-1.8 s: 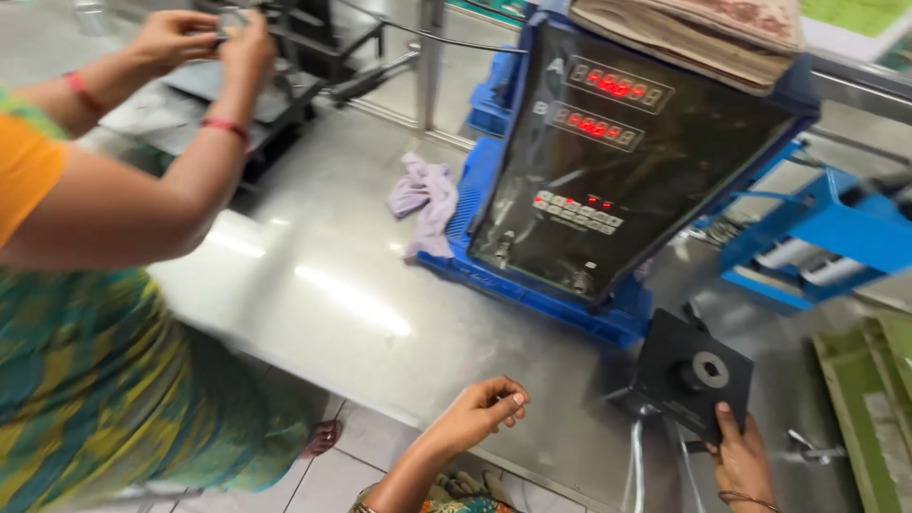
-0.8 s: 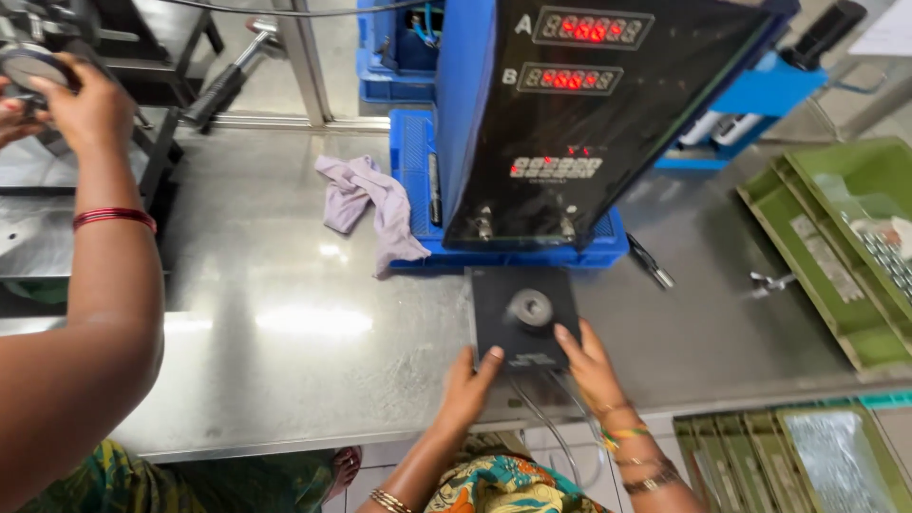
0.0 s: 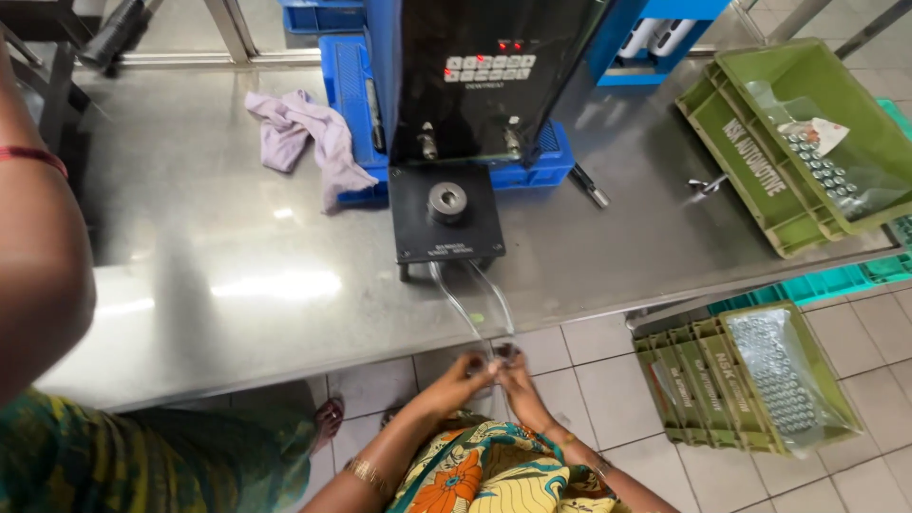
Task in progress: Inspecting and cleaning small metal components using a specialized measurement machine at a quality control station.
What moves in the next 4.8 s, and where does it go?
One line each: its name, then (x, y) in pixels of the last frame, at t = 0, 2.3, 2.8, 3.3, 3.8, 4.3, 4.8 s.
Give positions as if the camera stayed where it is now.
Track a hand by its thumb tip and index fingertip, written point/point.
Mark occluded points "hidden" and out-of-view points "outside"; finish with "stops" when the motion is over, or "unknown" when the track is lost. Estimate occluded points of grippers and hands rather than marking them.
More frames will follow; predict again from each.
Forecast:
clear air tube with metal connector: (503, 311) (709, 425) (543, 314) (533, 301) (535, 301) (529, 297) (530, 294)
clear air tube with metal connector: (459, 311) (414, 338) hidden hidden hidden hidden hidden
left hand: (490, 363)/(485, 365) (487, 465)/(505, 432) (504, 270)/(516, 269) (504, 181)/(504, 175) (505, 156)/(504, 167) stops

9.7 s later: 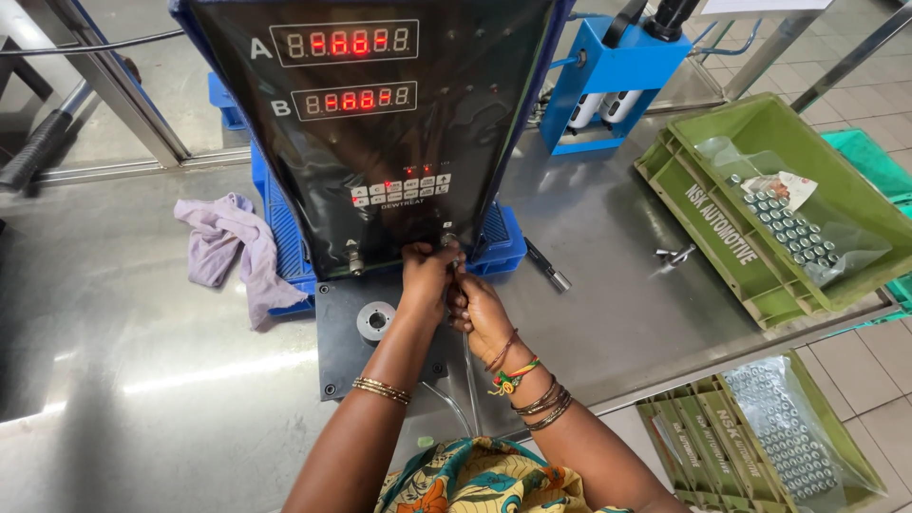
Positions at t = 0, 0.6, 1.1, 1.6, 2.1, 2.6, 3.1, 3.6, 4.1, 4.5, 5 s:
clear air tube with metal connector: (470, 379) (471, 380) (471, 380) (476, 380) (475, 372) (481, 381) (477, 374) (479, 377) (479, 360) stops
left hand: (451, 242)/(430, 244) (446, 239)/(445, 249) (452, 244)/(445, 249) (447, 243)/(447, 247) (458, 240)/(452, 249) (457, 240)/(455, 247) (455, 239)/(455, 247) (456, 241)/(456, 254) (452, 255)/(467, 267) (451, 258)/(473, 262) (454, 259)/(474, 261)
right hand: (462, 269)/(454, 284) (462, 268)/(450, 283) (463, 265)/(452, 282) (465, 265)/(453, 281) (467, 262)/(455, 279) (470, 264)/(458, 282) (472, 262)/(460, 279) (473, 259)/(462, 278) (479, 251)/(466, 272) (463, 244)/(467, 265) (459, 244)/(441, 263)

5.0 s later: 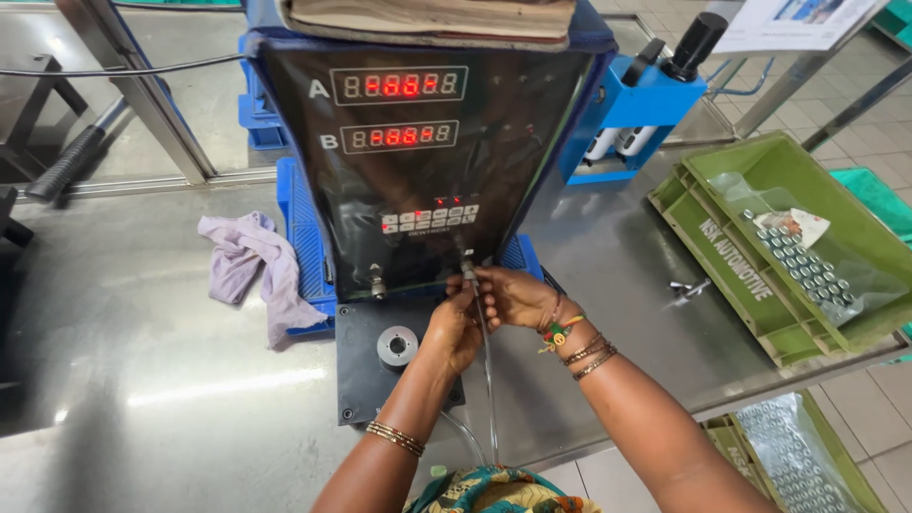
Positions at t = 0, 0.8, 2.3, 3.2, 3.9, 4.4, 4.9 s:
left hand: (467, 283)/(487, 286) (475, 277)/(492, 285) (442, 351)/(447, 343) (358, 479)/(371, 466) (339, 473)/(349, 463) (340, 486)/(345, 483) outside/(374, 511)
right hand: (474, 269)/(455, 286) (480, 269)/(465, 285) (469, 301)/(460, 315) outside outside outside outside/(815, 512)

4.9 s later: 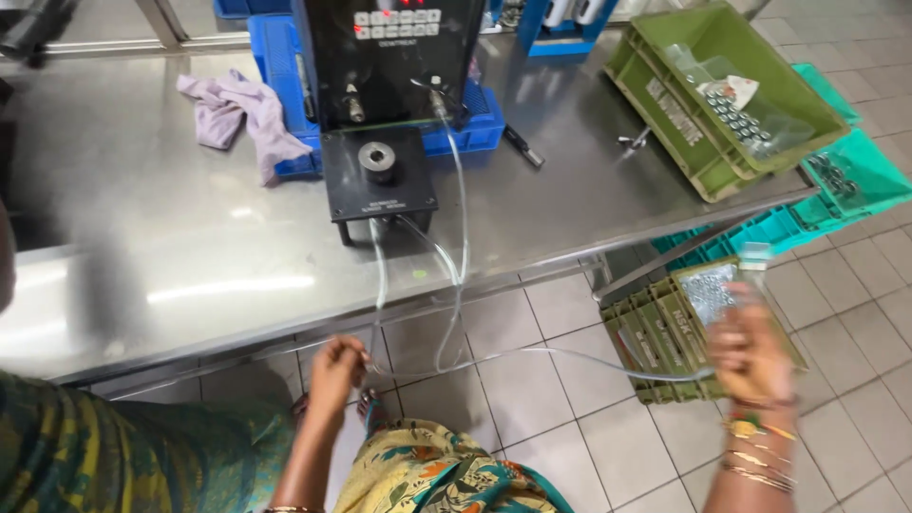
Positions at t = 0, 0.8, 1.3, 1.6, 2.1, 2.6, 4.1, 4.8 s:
black square gauge fixture with metal ring: (379, 172) (310, 231) (290, 216) (276, 228) stops
clear air tube with metal connector: (513, 352) (448, 279) (391, 265) (392, 268) (383, 268) (383, 262) (381, 249) (382, 253)
left hand: (355, 354)/(363, 350) (258, 241)/(277, 244) (261, 177)/(261, 179) (323, 141)/(326, 143) (347, 135)/(351, 139) (357, 129)/(356, 141) stops
right hand: (750, 310)/(725, 293) (446, 245)/(427, 231) (370, 187)/(355, 175) (369, 179)/(355, 173) (365, 171)/(352, 165) (369, 158)/(362, 167) stops

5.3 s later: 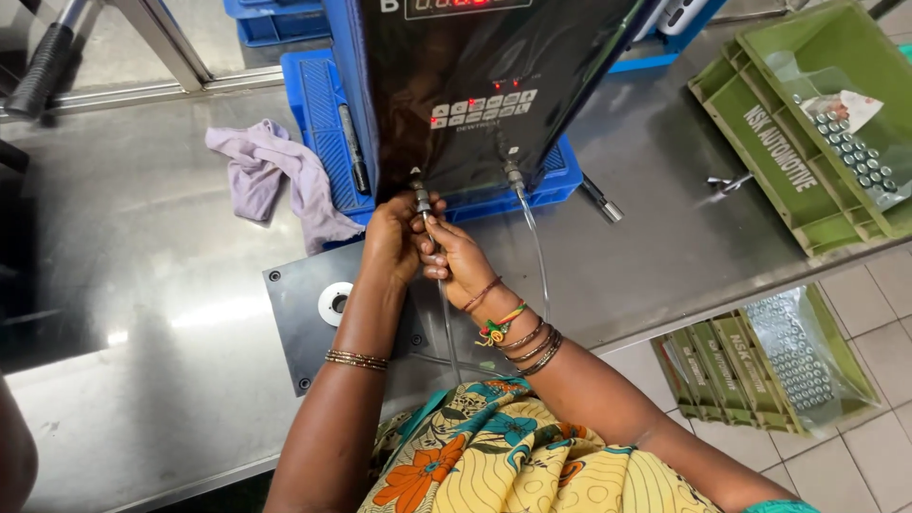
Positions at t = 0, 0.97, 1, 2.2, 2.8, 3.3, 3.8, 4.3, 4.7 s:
clear air tube with metal connector: (449, 335) (450, 338) (449, 335) (449, 329) (451, 327) (446, 320) (456, 309) (460, 314) (458, 351)
left hand: (415, 188)/(429, 201) (409, 187)/(431, 199) (410, 188)/(429, 200) (415, 194)/(424, 204) (420, 191)/(429, 205) (416, 205)/(438, 209) (423, 207)/(450, 218) (422, 211)/(450, 228) (450, 216)/(433, 213)
right hand: (433, 218)/(422, 226) (433, 219)/(420, 228) (433, 219)/(420, 227) (432, 218)/(420, 230) (436, 218)/(423, 228) (436, 186)/(417, 209) (437, 196)/(429, 219) (422, 193)/(415, 222) (693, 38)/(651, 85)

